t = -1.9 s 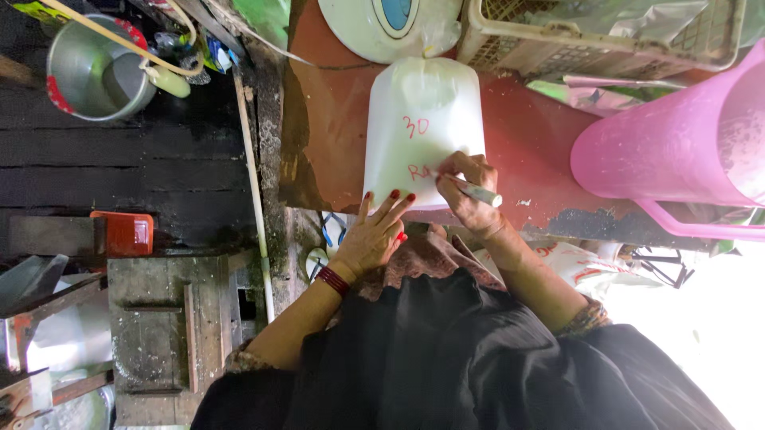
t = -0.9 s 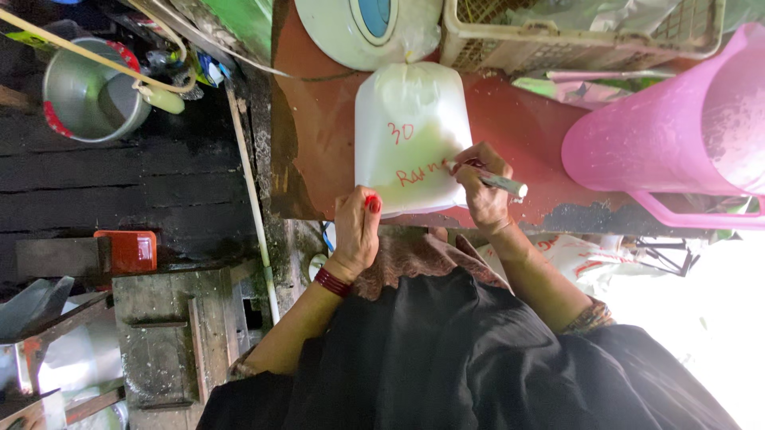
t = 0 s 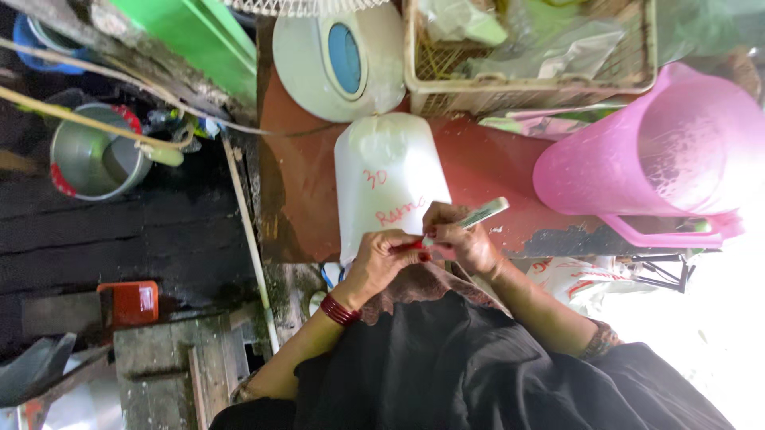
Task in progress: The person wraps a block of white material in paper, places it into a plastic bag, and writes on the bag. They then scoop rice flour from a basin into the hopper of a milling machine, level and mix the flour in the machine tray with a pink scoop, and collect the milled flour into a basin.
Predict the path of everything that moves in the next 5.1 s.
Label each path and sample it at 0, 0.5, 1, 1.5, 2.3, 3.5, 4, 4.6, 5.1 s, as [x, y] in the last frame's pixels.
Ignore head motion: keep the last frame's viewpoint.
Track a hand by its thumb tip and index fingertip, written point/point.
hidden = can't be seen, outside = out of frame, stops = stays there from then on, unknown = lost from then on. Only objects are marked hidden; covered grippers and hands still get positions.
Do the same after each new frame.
marker pen: [469, 220] [489, 207] [544, 65] hidden hidden hidden hidden hidden hidden
translucent plastic carrier bag: hidden hidden hidden outside outside [358, 177] [368, 186] [399, 198] [386, 212]
left hand: [423, 252]/[427, 242] [457, 237]/[465, 234] [502, 93]/[501, 90] outside outside [346, 162]/[351, 137] [372, 177]/[372, 148] [385, 175]/[395, 169] [395, 182]/[395, 157]
right hand: [432, 231]/[428, 233] [521, 166]/[496, 169] [542, 106]/[551, 88] [505, 163]/[501, 147] [511, 174]/[508, 158] [478, 86]/[500, 16] [402, 145]/[395, 134] [446, 181]/[411, 126] [411, 171]/[404, 166]

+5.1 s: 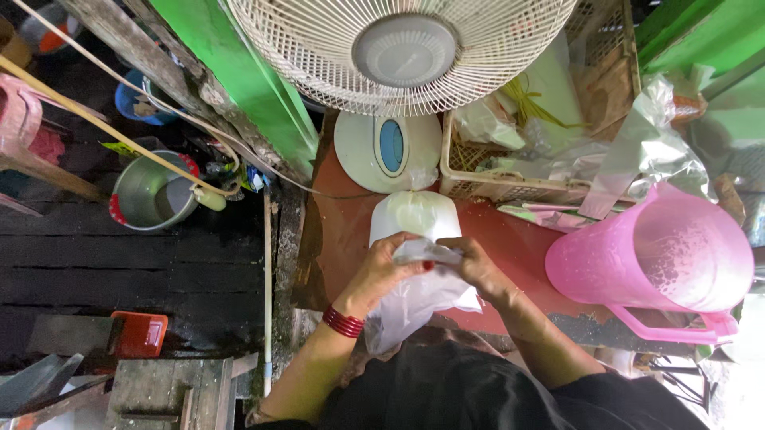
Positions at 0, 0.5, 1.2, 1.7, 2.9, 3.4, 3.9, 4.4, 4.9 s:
filled white bag with red writing: [415, 221] [415, 221] [415, 221] [415, 221] [415, 220] [413, 221] [369, 214] [297, 227] [297, 326]
translucent plastic carrier bag: [415, 293] [408, 275] [412, 268] [363, 261] [377, 272] [356, 292] [352, 299] [354, 326] [297, 301]
left hand: [427, 267]/[428, 245] [394, 225]/[382, 192] [405, 228]/[388, 189] [410, 252]/[400, 254] [331, 308]/[309, 259] [331, 331]/[303, 288] [332, 331]/[301, 288] [370, 334]/[337, 282] [263, 298]/[276, 268]
right hand: [439, 258]/[432, 252] [455, 264]/[428, 261] [422, 247]/[418, 238] [412, 265]/[419, 261] [420, 179]/[430, 188] [418, 153]/[415, 155] [422, 177]/[432, 192] [361, 228]/[356, 225] outside

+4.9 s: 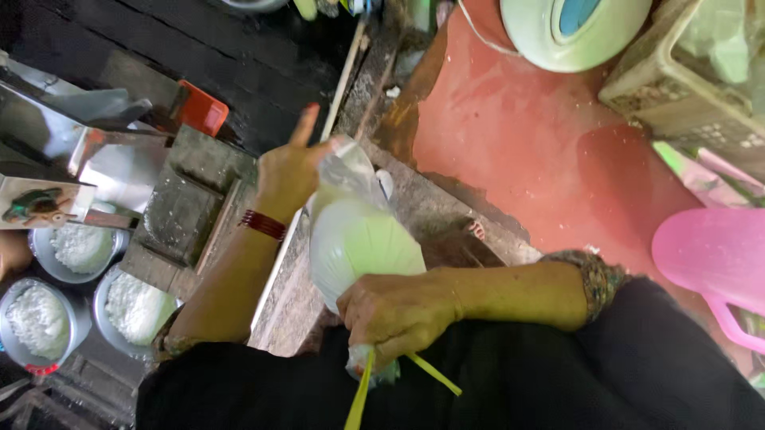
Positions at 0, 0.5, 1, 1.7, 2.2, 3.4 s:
filled white bag with red writing: [362, 251] [383, 254] [475, 194] [649, 247] [710, 230] [671, 244]
translucent plastic carrier bag: [349, 185] [404, 199] [451, 190] [592, 242] [646, 227] [641, 237]
left hand: [314, 164]/[340, 137] [374, 213]/[394, 205] [417, 284]/[410, 267] [620, 218]/[676, 219] [743, 192]/outside [623, 190]/[649, 152]
right hand: [372, 375]/[374, 371] [389, 251]/[372, 233] [487, 188]/[494, 181] [609, 250]/[624, 239] [610, 265]/[614, 240] [631, 187]/[628, 181]

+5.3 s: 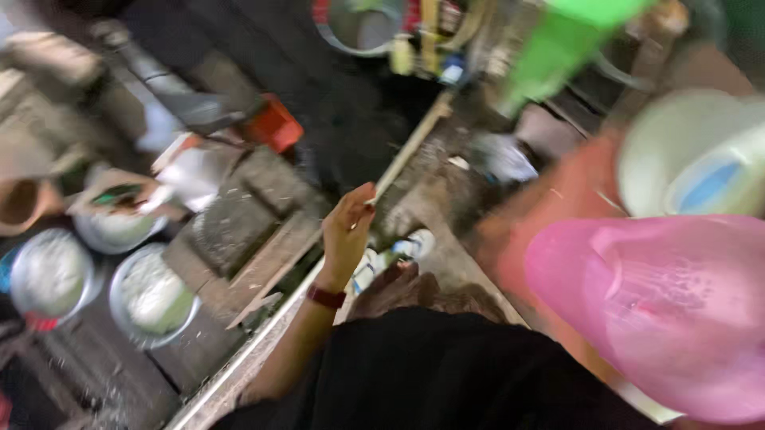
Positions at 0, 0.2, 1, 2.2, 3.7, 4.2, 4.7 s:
left hand: [373, 210]/[371, 189] [291, 194]/[284, 174] outside outside outside outside outside

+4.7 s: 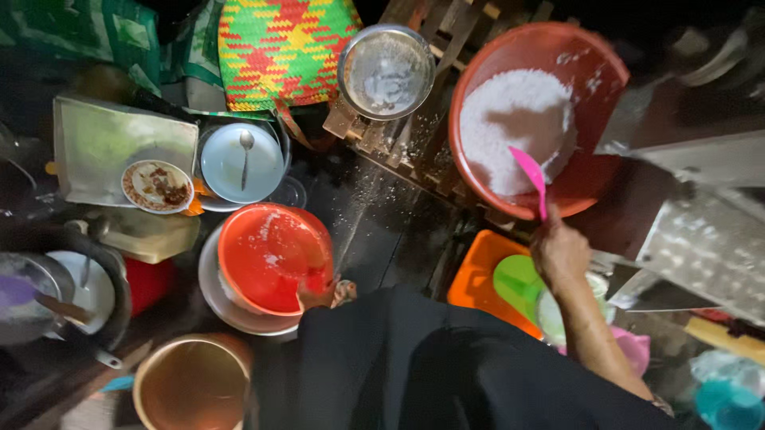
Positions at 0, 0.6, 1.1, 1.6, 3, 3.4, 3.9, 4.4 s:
pink scoop: [531, 177] [498, 228] [460, 409] [372, 336] [301, 233] [264, 219] [153, 327] outside
red plastic basin: [275, 259] [232, 158] [506, 103] [443, 71] stops
red plastic basin: [535, 119] [512, 150] [452, 299] [349, 290] [237, 248] stops
left hand: [309, 262]/[312, 254] [251, 249]/[244, 236] [465, 137]/[452, 133] [241, 299]/[190, 301] [286, 289]/[281, 280] [317, 340]/[301, 333] [284, 409]/[275, 403] outside
right hand: [543, 227]/[547, 203] [503, 246]/[508, 227] [471, 400]/[467, 368] [391, 340]/[378, 320] [280, 226]/[285, 229] [277, 246]/[279, 243] [186, 346]/[196, 341] outside

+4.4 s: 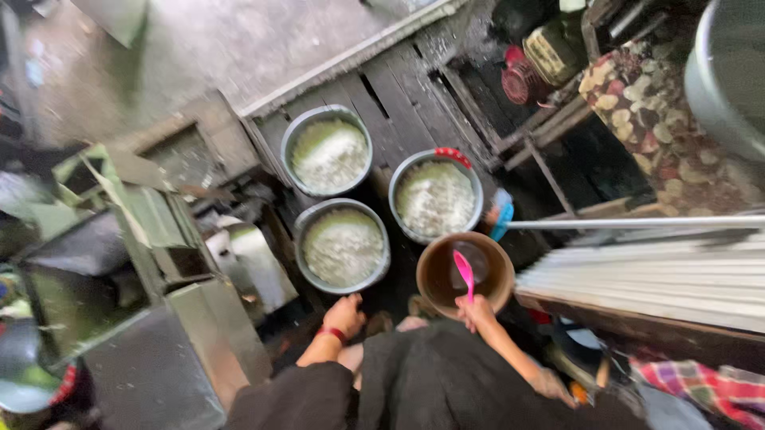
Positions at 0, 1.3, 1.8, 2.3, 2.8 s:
pink scoop: [465, 275] [401, 161] [389, 178] [164, 410] outside
metal basin of white flour: [342, 245] [380, 242] [355, 300] outside outside
left hand: [367, 313]/[363, 294] [370, 299]/[363, 295] [351, 385]/[333, 385] outside outside
right hand: [452, 291]/[448, 293] [400, 187]/[402, 188] [383, 207]/[380, 208] [199, 413]/[208, 413] outside

